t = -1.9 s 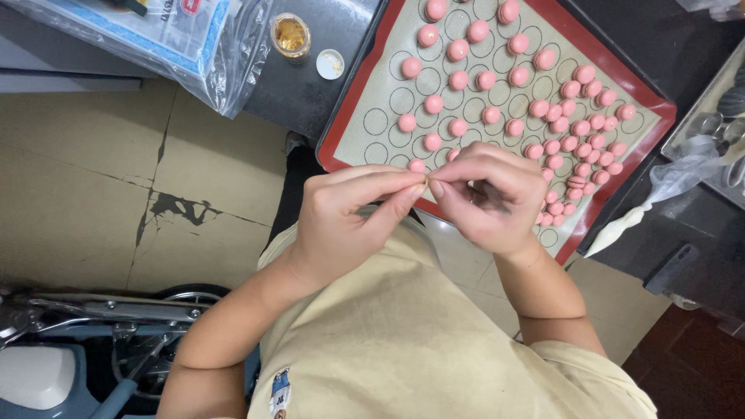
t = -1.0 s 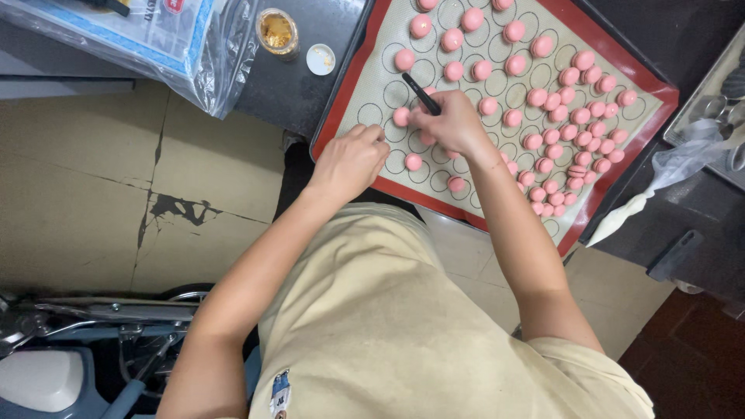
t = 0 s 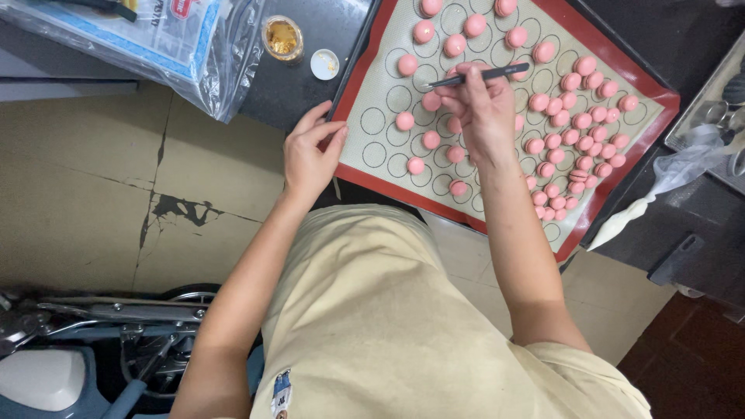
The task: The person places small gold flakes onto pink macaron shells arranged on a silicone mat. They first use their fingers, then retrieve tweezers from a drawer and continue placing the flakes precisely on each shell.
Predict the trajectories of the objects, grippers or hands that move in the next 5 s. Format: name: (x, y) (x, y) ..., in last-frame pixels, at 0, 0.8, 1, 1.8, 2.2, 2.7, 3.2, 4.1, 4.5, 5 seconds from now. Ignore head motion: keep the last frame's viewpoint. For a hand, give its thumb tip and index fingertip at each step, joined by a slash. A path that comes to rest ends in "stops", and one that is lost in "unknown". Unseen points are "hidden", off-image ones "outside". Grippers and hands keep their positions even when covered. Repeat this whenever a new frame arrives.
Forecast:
black tweezers: (477, 76) (364, 23) (370, 18) (448, 58) (458, 99) (450, 97) (452, 96) (497, 106) (527, 166) (545, 181)
small piece of gold leaf: hidden hidden hidden hidden hidden hidden hidden hidden (436, 169) (447, 186)
left hand: (345, 129)/(343, 119) (350, 135)/(348, 130) (349, 135)/(347, 130) (362, 147)/(359, 143) (394, 167)/(387, 168) (393, 166)/(385, 168) (394, 163)/(388, 164) (396, 140)/(397, 132) (425, 166)/(438, 155) (440, 193)/(451, 178)
right hand: (474, 64)/(457, 63) (333, 23)/(341, 15) (336, 20)/(344, 15) (423, 52)/(427, 53) (443, 98)/(445, 102) (434, 95)/(431, 99) (436, 95)/(436, 100) (500, 98)/(491, 100) (507, 172)/(518, 153) (516, 182)/(531, 172)

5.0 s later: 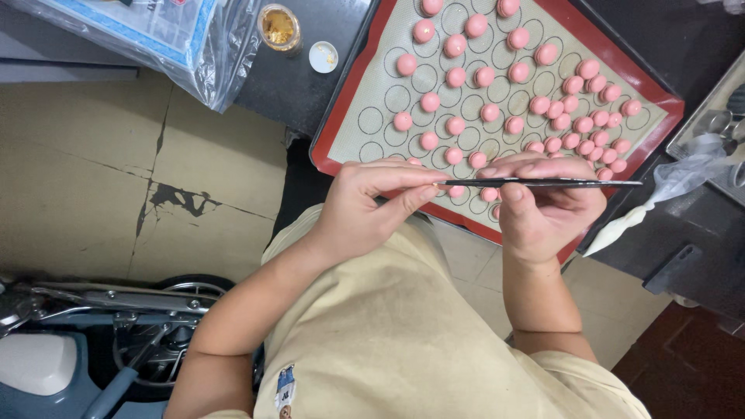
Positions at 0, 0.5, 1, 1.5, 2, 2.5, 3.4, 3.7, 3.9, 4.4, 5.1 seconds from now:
black tweezers: (541, 183) (536, 175) (540, 182) (540, 184) (535, 202) (527, 207) (499, 113) (486, 112) (482, 111) (485, 113) (488, 117)
left hand: (433, 191)/(444, 176) (425, 186)/(434, 177) (425, 181)/(431, 173) (427, 183)/(429, 172) (427, 187)/(428, 177) (426, 189)/(428, 183) (410, 171)/(407, 168) (407, 171)/(403, 168) (408, 171)/(404, 169) (406, 172)/(404, 169) (410, 165)/(404, 159)
right hand: (511, 182)/(528, 172) (511, 174)/(525, 164) (511, 182)/(530, 172) (506, 179)/(526, 172) (500, 193)/(526, 182) (491, 198)/(521, 188) (483, 105)/(488, 107) (471, 101)/(477, 104) (468, 99)/(473, 101) (470, 101)/(477, 102) (473, 108)/(483, 107)

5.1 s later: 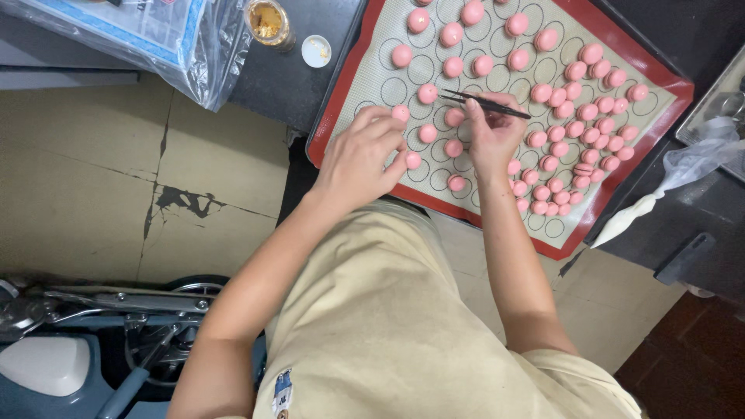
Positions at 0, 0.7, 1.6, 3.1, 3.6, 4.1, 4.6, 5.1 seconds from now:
black tweezers: (485, 104) (524, 119) (549, 179) (558, 181) (557, 178) (556, 178) (549, 177) (549, 178)
left hand: (404, 156)/(398, 149) (423, 131)/(418, 121) (458, 175)/(458, 167) (458, 181)/(458, 176) (459, 186)/(461, 180) (455, 188)/(456, 182) stops
right hand: (469, 96)/(479, 93) (515, 112)/(520, 110) (514, 175)/(532, 164) (521, 176)/(540, 168) (521, 177)/(538, 168) (521, 176)/(536, 170) (518, 174)/(531, 168) (515, 177)/(531, 167)

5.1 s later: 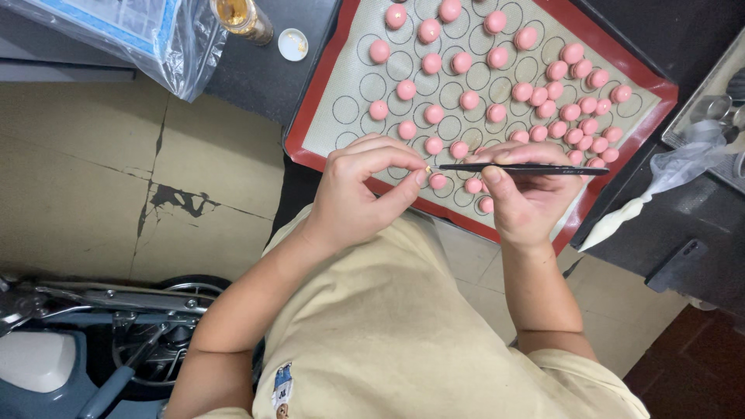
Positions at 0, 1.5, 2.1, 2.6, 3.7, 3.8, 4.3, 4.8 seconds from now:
black tweezers: (523, 169) (531, 167) (490, 76) (483, 76) (533, 103) (531, 110) (529, 159) (528, 168)
small piece of gold leaf: (428, 170) (425, 165) hidden hidden hidden hidden (440, 156) (440, 162)
left hand: (421, 174)/(420, 168) (416, 172)/(415, 167) (400, 158)/(398, 156) (397, 156)/(395, 153) (418, 110)/(413, 105) (415, 113)/(411, 108) (431, 162)/(432, 154) (433, 166)/(427, 160)
right hand: (488, 168)/(504, 158) (502, 162)/(516, 154) (469, 67)/(476, 66) (459, 68)/(467, 63) (513, 95)/(523, 91) (509, 103)/(518, 100) (499, 157)/(512, 148) (492, 165)/(511, 155)

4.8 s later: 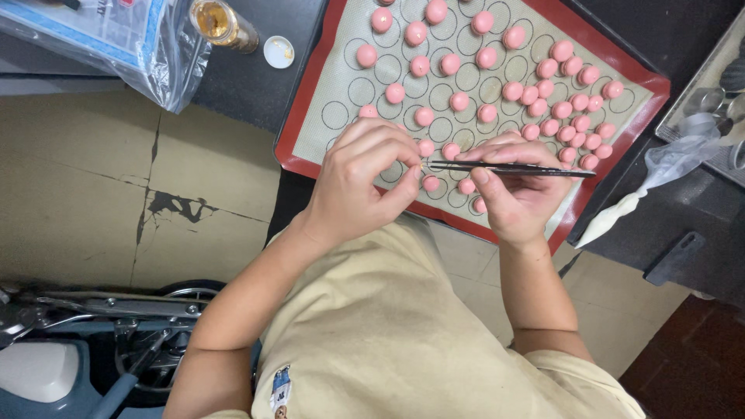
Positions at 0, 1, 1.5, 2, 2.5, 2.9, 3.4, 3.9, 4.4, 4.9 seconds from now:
black tweezers: (511, 169) (513, 165) (485, 108) (479, 117) (475, 120) (476, 119) (476, 119) stops
left hand: (415, 170)/(408, 164) (413, 164)/(409, 161) (398, 150)/(395, 143) (405, 148)/(401, 144) (409, 154)/(406, 148) (410, 153)/(406, 149) (413, 154)/(416, 145) (411, 149)/(409, 145) (415, 155)/(413, 149) (416, 160)/(411, 155)
right hand: (476, 167)/(494, 157) (479, 161)/(494, 156) (464, 106)/(472, 102) (460, 116)/(469, 109) (454, 119)/(462, 116) (456, 116)/(464, 112) (456, 116)/(463, 112) (463, 119)/(473, 114) stops

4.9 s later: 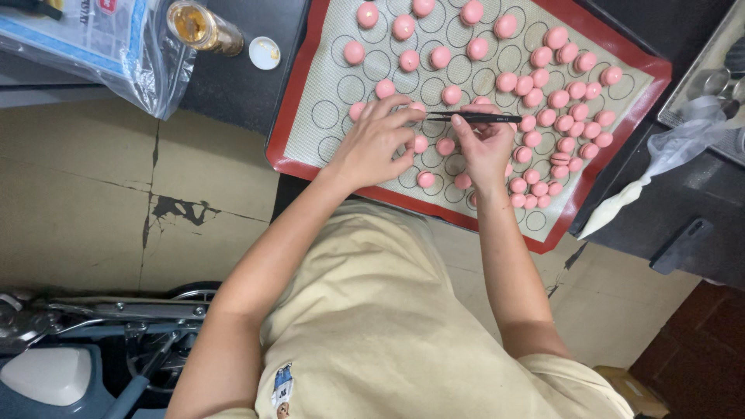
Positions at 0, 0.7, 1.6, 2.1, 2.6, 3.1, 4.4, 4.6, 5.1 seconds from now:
black tweezers: (474, 116) (480, 121) (458, 129) (457, 130) (460, 132) (496, 152) (475, 125) (471, 124) (463, 124)
small piece of gold leaf: hidden hidden (382, 138) (374, 135) (387, 133) (417, 146) hidden hidden hidden
left hand: (409, 155)/(404, 150) (407, 142)/(401, 141) (378, 140)/(375, 138) (371, 139)/(367, 136) (384, 136)/(381, 133) (409, 149)/(411, 144) (413, 110)/(414, 102) (420, 113)/(418, 101) (423, 111)/(420, 92)
right hand: (455, 116)/(464, 107) (462, 120)/(470, 115) (440, 129)/(444, 124) (440, 130)/(442, 126) (444, 130)/(453, 120) (459, 149)/(475, 142) (453, 122)/(465, 118) (449, 121)/(460, 117) (441, 120)/(450, 117)

